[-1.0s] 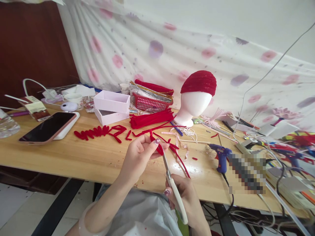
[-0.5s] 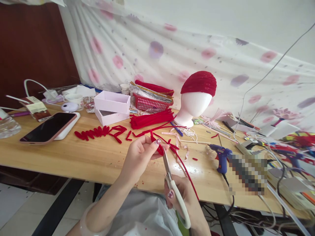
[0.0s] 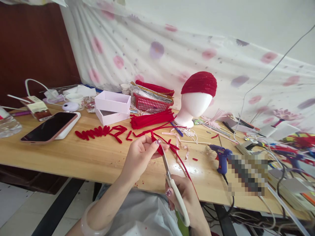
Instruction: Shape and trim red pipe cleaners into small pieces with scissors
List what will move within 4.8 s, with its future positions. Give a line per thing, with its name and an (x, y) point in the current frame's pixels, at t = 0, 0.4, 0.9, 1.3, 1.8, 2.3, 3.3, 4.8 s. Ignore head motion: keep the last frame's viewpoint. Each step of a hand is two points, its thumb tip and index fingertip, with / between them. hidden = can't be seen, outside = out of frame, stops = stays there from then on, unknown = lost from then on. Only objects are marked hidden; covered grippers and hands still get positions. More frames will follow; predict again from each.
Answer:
white-handled scissors: (172, 183) (172, 183) (171, 182) (170, 185) (168, 189) (169, 186) stops
left hand: (163, 139)/(158, 145) (163, 140)/(159, 144) (163, 140)/(158, 144) (160, 136)/(156, 139) (163, 143)/(160, 145) stops
right hand: (164, 191)/(169, 197) (166, 190)/(168, 197) (160, 190)/(169, 195) (164, 194)/(168, 199) (159, 198)/(168, 201) (161, 193)/(166, 199) (161, 195)/(167, 198) (163, 192)/(168, 200)

